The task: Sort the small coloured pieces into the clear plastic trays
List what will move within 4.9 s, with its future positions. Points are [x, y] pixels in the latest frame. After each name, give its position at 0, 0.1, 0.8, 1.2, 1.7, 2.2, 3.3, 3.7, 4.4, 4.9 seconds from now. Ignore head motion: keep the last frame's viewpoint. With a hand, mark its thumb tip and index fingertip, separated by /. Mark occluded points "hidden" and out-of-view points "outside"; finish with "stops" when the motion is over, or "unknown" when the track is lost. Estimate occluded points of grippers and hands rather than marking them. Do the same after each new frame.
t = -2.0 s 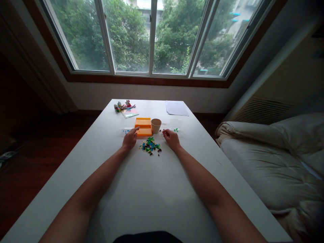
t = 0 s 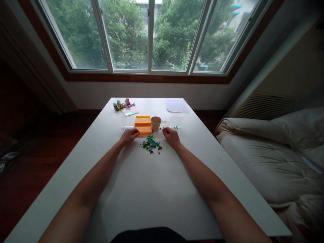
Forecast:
small blue piece: hidden hidden hidden hidden [144, 142] [135, 128] hidden hidden hidden hidden
small green piece: hidden hidden hidden hidden hidden hidden hidden hidden [159, 137] [171, 128]
left hand: [139, 134]/[139, 135] [139, 140]/[140, 141] [140, 146]/[142, 146] [139, 145]/[142, 147] [141, 145]/[142, 146] [136, 128]/[136, 128] [140, 136]/[142, 136] stops
right hand: [164, 131]/[163, 131] [164, 131]/[163, 131] [164, 131]/[163, 132] [164, 131]/[163, 131] [164, 131]/[163, 131] [164, 132]/[163, 132] [162, 141]/[159, 142] [161, 142]/[159, 143] [161, 137]/[160, 138] [171, 128]/[171, 126]

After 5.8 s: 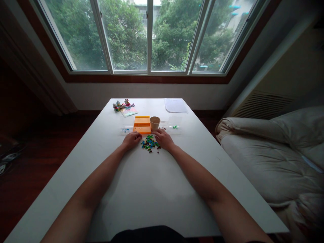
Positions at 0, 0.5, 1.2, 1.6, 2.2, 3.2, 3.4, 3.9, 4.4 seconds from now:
small dark brown piece: hidden hidden hidden [153, 135] [157, 133] [162, 128] hidden hidden hidden
right hand: [157, 137]/[152, 133] [155, 139]/[152, 137] [156, 137]/[151, 136] [155, 138]/[152, 138] [159, 134]/[156, 134] [165, 130]/[161, 129] [154, 138]/[151, 135] [153, 140]/[150, 139] [152, 141]/[149, 139]

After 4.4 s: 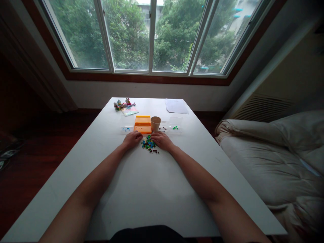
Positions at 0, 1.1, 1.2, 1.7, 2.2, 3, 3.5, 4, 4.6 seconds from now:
small green piece: hidden [160, 128] [163, 126] [175, 124] hidden hidden hidden hidden hidden
small yellow piece: hidden hidden hidden hidden hidden hidden [154, 136] [149, 134] [143, 128]
right hand: [153, 140]/[150, 139] [161, 131]/[158, 129] [165, 129]/[162, 126] [178, 127]/[176, 124] [157, 135]/[153, 134] [155, 137]/[153, 136] [155, 137]/[154, 138] [150, 135]/[149, 136] [145, 129]/[144, 126]

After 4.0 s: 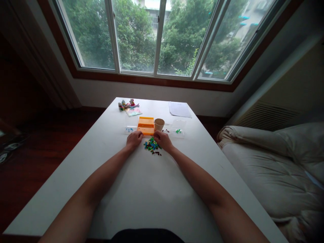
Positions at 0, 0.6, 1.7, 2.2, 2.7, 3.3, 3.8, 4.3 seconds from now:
small yellow piece: [154, 136] [148, 129] hidden hidden hidden hidden hidden hidden
small blue piece: hidden hidden hidden hidden [145, 138] [140, 131] [128, 127] hidden
left hand: [142, 135]/[143, 136] [142, 135]/[143, 136] [147, 141]/[145, 142] [146, 140]/[145, 140] [145, 138]/[145, 139] [140, 131]/[141, 131] [128, 126]/[128, 127] [128, 127]/[127, 127]
right hand: [156, 137]/[154, 138] [150, 130]/[149, 128] [161, 138]/[158, 138] [161, 138]/[158, 138] [161, 138]/[158, 138] [157, 140]/[154, 140] [145, 153]/[144, 148] [147, 150]/[145, 149]

